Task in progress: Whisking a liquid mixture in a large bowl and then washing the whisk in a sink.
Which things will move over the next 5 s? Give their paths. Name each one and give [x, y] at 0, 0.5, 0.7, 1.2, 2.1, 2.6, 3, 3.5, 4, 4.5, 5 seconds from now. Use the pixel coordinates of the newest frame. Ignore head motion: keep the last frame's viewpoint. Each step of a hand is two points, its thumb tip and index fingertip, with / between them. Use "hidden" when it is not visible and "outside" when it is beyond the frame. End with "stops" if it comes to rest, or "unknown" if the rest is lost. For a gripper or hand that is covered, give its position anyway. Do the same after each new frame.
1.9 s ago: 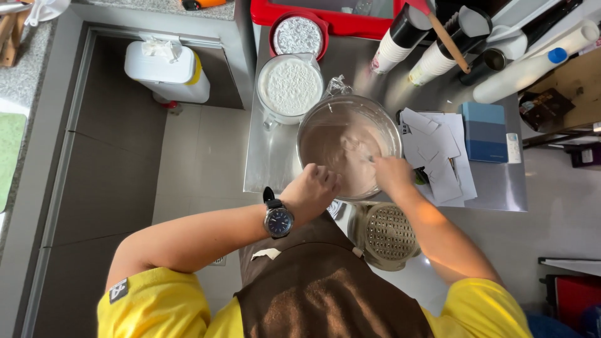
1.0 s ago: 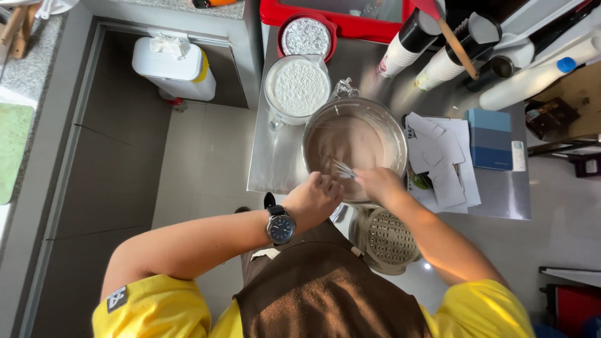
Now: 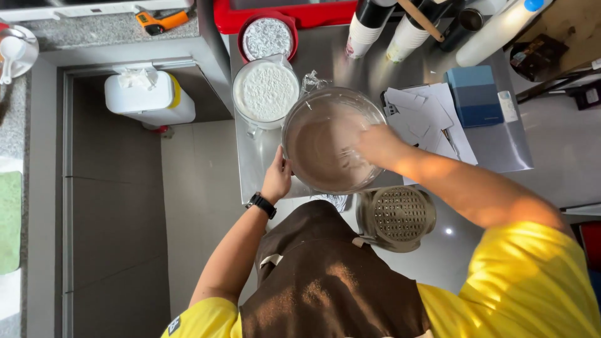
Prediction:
metal wire whisk: [351, 153] [366, 155] [344, 178] [360, 177] [351, 134] [341, 164] [372, 136] [343, 167] [360, 158] [352, 150] [352, 171]
right hand: [363, 150]/[365, 150] [378, 173]/[380, 170] [380, 174]/[382, 174] [373, 180]/[373, 179] [352, 141]/[354, 147] [356, 167]/[347, 161] [379, 148]/[378, 144] [351, 170]/[350, 171] [368, 159]/[369, 161] [378, 160]/[376, 153] [378, 200]/[373, 187]

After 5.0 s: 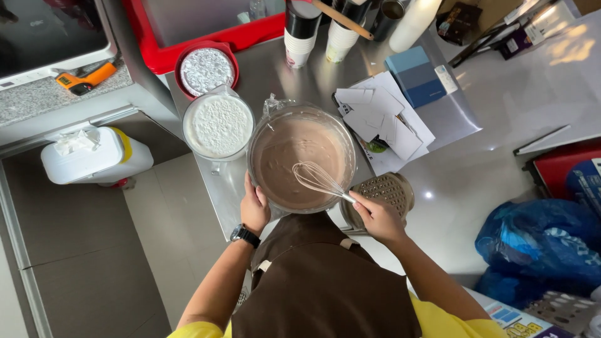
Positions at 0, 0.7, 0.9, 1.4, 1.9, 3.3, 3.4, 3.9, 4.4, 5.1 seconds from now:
metal wire whisk: [327, 184] [328, 182] [329, 182] [321, 189] [324, 188] outside outside outside outside outside
left hand: [259, 188]/[248, 170] [256, 192]/[245, 178] [253, 209]/[241, 195] [214, 251]/[205, 236] [180, 298]/[165, 283] outside outside outside outside outside
right hand: [358, 205]/[351, 194] [362, 209]/[355, 197] [361, 210]/[356, 198] [348, 220]/[346, 208] [339, 220]/[345, 212] outside outside outside outside outside

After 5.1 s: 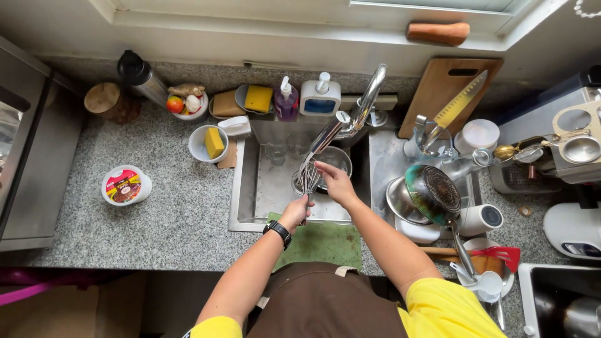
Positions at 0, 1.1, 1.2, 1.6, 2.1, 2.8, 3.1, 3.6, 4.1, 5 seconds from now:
metal wire whisk: [307, 185] [294, 179] [292, 181] [297, 176] [294, 182] [291, 181] [290, 184] [306, 173] [295, 179] [293, 187]
left hand: [306, 195]/[314, 206] [291, 187]/[286, 191] [289, 185]/[284, 188] [293, 185]/[288, 185] [291, 187]/[284, 193] [283, 185]/[290, 193] [283, 187]/[286, 198] [306, 175]/[310, 185] [290, 185]/[282, 200] [287, 205]/[280, 213]
right hand: [324, 174]/[314, 162] [293, 168]/[298, 173] [288, 176]/[294, 181] [300, 161]/[308, 167] [292, 173]/[301, 177] [301, 158]/[296, 162] [294, 164]/[294, 167] [299, 166]/[304, 166] [298, 156]/[298, 158] [302, 152]/[298, 164]

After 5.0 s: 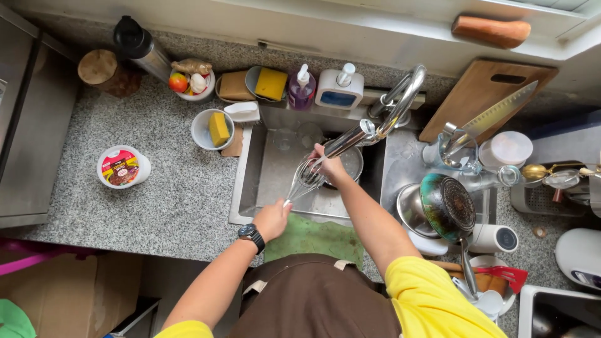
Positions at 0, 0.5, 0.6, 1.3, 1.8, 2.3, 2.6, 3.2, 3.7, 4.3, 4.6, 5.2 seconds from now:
metal wire whisk: [301, 183] [292, 178] [293, 183] [311, 175] [324, 157] [329, 153] [329, 156] [318, 164] [316, 171] [305, 174] stops
left hand: [294, 205]/[286, 210] [287, 196]/[279, 196] [294, 195]/[286, 194] [299, 183]/[303, 190] [311, 163]/[316, 160] [310, 166]/[319, 155] [314, 170]/[319, 159] [303, 181]/[305, 170] [307, 183]/[304, 176] [301, 183]/[298, 178] [299, 187]/[299, 196] [298, 184]/[296, 195]
right hand: [315, 144]/[308, 156] [297, 149]/[296, 151] [289, 166]/[295, 168] [338, 144]/[330, 139] [369, 142]/[367, 132] [369, 135]/[367, 124] [371, 138]/[368, 129] [354, 147]/[351, 147] [326, 165]/[334, 168] [307, 167]/[311, 169] [323, 162]/[326, 160] [320, 164]/[319, 166]

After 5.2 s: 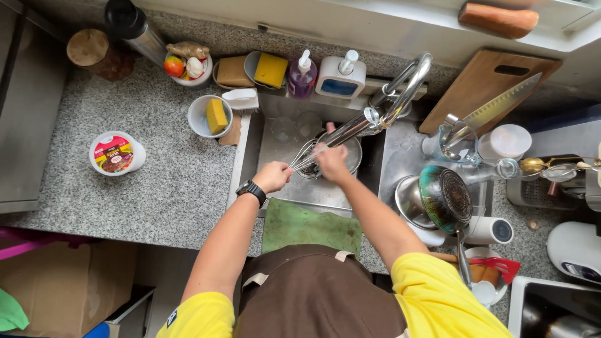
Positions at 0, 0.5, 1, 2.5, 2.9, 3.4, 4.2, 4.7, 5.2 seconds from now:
metal wire whisk: [301, 161] [298, 163] [302, 166] [303, 155] [301, 162] [289, 159] [312, 155] [304, 156] [316, 151]
left hand: [292, 170]/[289, 182] [289, 171]/[293, 181] [287, 173]/[292, 182] [294, 169]/[295, 179] [285, 178]/[289, 181] [271, 181]/[275, 174] [301, 167]/[304, 156] [285, 168]/[288, 161] [316, 140]/[317, 147]
right hand: [314, 151]/[313, 153] [302, 159]/[304, 162] [323, 147]/[325, 151] [321, 136]/[318, 129] [328, 122]/[320, 118] [321, 132]/[317, 129] [330, 149]/[336, 148] [331, 139]/[331, 136] [325, 140]/[320, 150]

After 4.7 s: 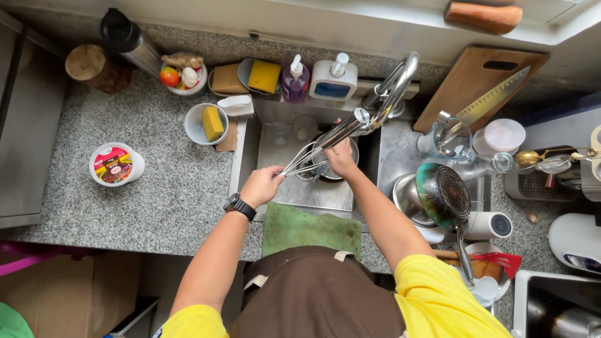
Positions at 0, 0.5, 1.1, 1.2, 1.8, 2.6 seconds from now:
metal wire whisk: [300, 163] [312, 158] [291, 168] [284, 172] [287, 162] [284, 165]
left hand: [282, 176]/[284, 169] [312, 146]/[313, 153] [277, 179]/[287, 196] [272, 190]/[277, 204] [313, 195]/[306, 183] [311, 190]/[310, 179]
right hand: [326, 145]/[326, 142] [321, 147]/[316, 156] [405, 90]/[390, 95] [404, 87]/[388, 94] [307, 186]/[301, 187] [308, 194]/[301, 178]

